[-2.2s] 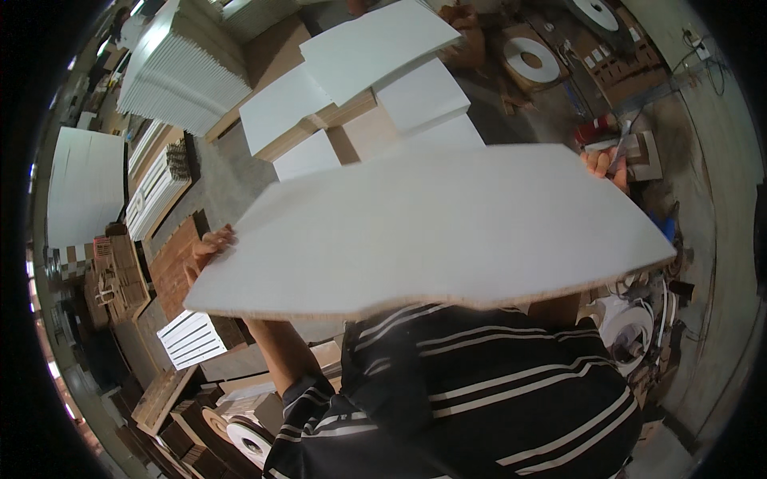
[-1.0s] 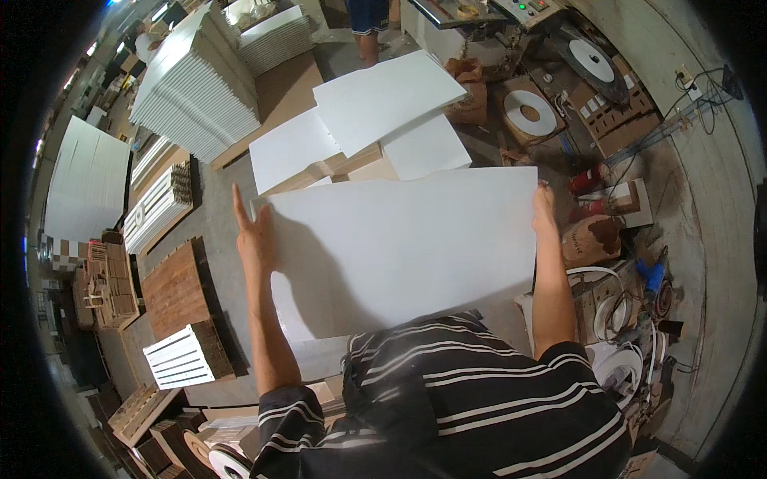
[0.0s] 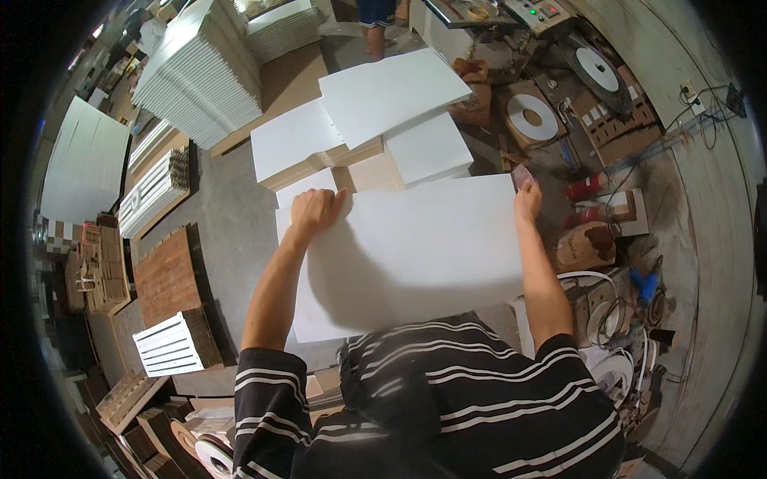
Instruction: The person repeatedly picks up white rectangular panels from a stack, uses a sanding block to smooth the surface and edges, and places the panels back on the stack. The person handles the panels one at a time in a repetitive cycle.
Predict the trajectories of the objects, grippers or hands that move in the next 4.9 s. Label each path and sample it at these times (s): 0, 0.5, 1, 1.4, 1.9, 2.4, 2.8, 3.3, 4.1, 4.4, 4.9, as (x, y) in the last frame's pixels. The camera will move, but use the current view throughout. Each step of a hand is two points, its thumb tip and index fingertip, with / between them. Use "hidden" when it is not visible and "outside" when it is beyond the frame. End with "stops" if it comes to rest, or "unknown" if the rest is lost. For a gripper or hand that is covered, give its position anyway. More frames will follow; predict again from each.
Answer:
white panel with notched edge: (407, 254) (412, 253) (402, 258) (393, 256) (386, 248) (398, 242) (390, 227) (356, 129) (392, 103) stops
reddish-brown sanding block: (521, 177) (378, 189) (408, 181) (466, 157) (496, 211) (508, 226) (529, 199) (518, 273) (504, 307) (501, 314) (502, 353)
left hand: (343, 192)/(328, 209) (344, 194)/(328, 211) (339, 198)/(324, 213) (329, 201)/(316, 216) (316, 202)/(303, 214) (299, 274)/(311, 272) (322, 290)/(329, 270) (324, 166)/(325, 160) (339, 127)/(322, 119) (354, 229)/(342, 223) (383, 279)/(373, 277)
right hand: (525, 179)/(524, 177) (394, 194)/(375, 186) (417, 193)/(410, 187) (473, 168)/(464, 153) (497, 207)/(496, 209) (508, 222)/(507, 222) (536, 207)/(536, 203) (526, 279)/(519, 279) (512, 311)/(504, 314) (510, 317)/(505, 319) (508, 352)/(507, 354)

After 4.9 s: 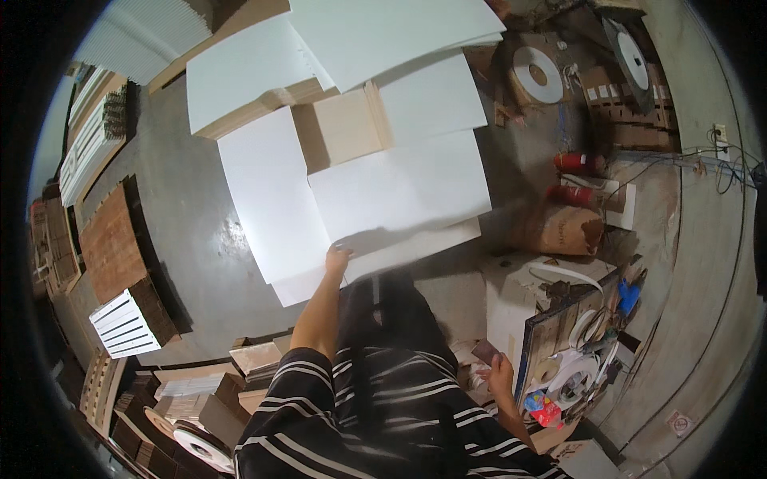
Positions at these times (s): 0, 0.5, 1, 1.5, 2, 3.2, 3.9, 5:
white panel with notched edge: (401, 189) (401, 189) (401, 193) (407, 203) (408, 203) (454, 267) (389, 266) (313, 267)
left hand: (352, 249)/(339, 243) (357, 268)/(340, 260) (350, 269)/(341, 262) (374, 276)/(354, 271) (366, 269)/(356, 280) (420, 287)/(405, 256) (347, 257)/(338, 249) (275, 272)/(276, 271)
right hand: (494, 354)/(490, 352) (491, 354)/(485, 354) (489, 352)/(485, 351) (497, 352)/(490, 354) (492, 342)/(486, 343) (467, 277)/(465, 273) (456, 281)/(456, 283) (469, 277)/(459, 283)

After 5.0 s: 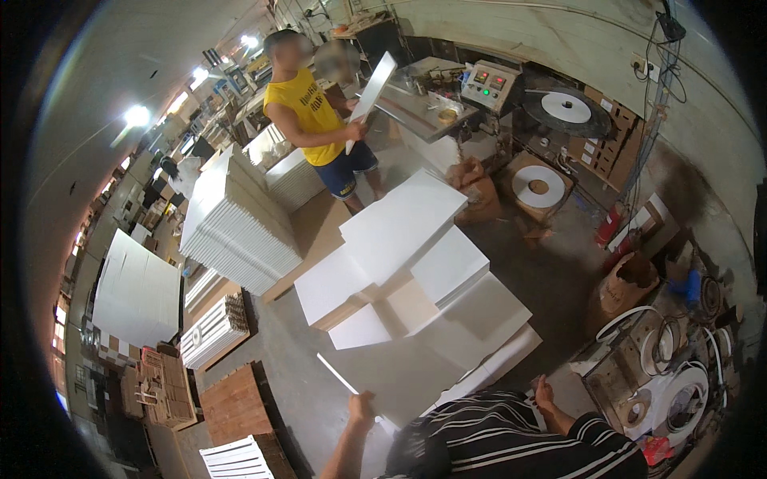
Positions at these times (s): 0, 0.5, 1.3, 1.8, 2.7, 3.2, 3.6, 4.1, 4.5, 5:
white panel with notched edge: (389, 381) (404, 368) (400, 355) (425, 366) stops
reddish-brown sanding block: hidden (489, 347) (444, 338) (450, 331) (452, 326) (453, 322) (454, 327) (449, 329) stops
left hand: (370, 393)/(372, 394) (399, 373)/(364, 360) (438, 334)/(433, 331) (434, 332)/(431, 327) (444, 327)/(439, 319) (446, 322)/(444, 319) (452, 317)/(446, 327) (448, 322)/(444, 327) stops
right hand: (540, 376)/(539, 386) (498, 331)/(494, 338) (454, 327)/(454, 326) (460, 334)/(458, 327) (453, 332)/(448, 321) (462, 324)/(456, 319) (459, 327)/(454, 324) (454, 321)/(450, 326) (452, 325)/(449, 327) (461, 323)/(452, 331)

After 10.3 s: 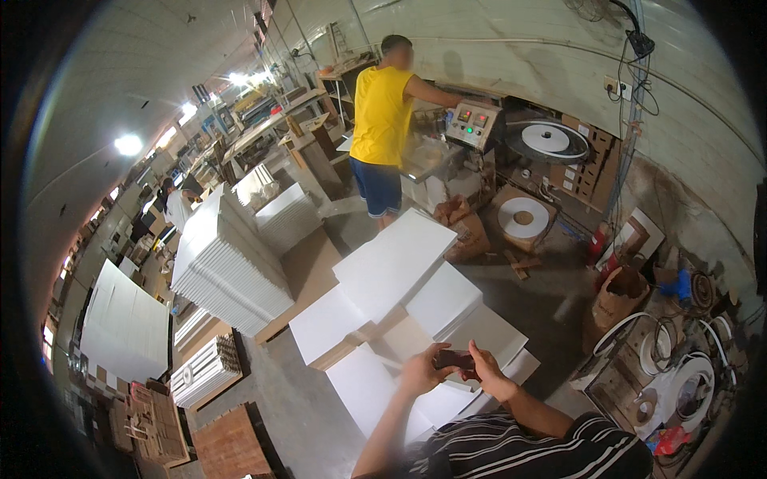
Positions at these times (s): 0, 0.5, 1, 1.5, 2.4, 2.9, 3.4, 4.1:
right hand: (469, 344)/(457, 358) (469, 351)/(465, 349) (471, 350)/(465, 353) (465, 352)/(461, 353) (455, 356)/(455, 356) stops

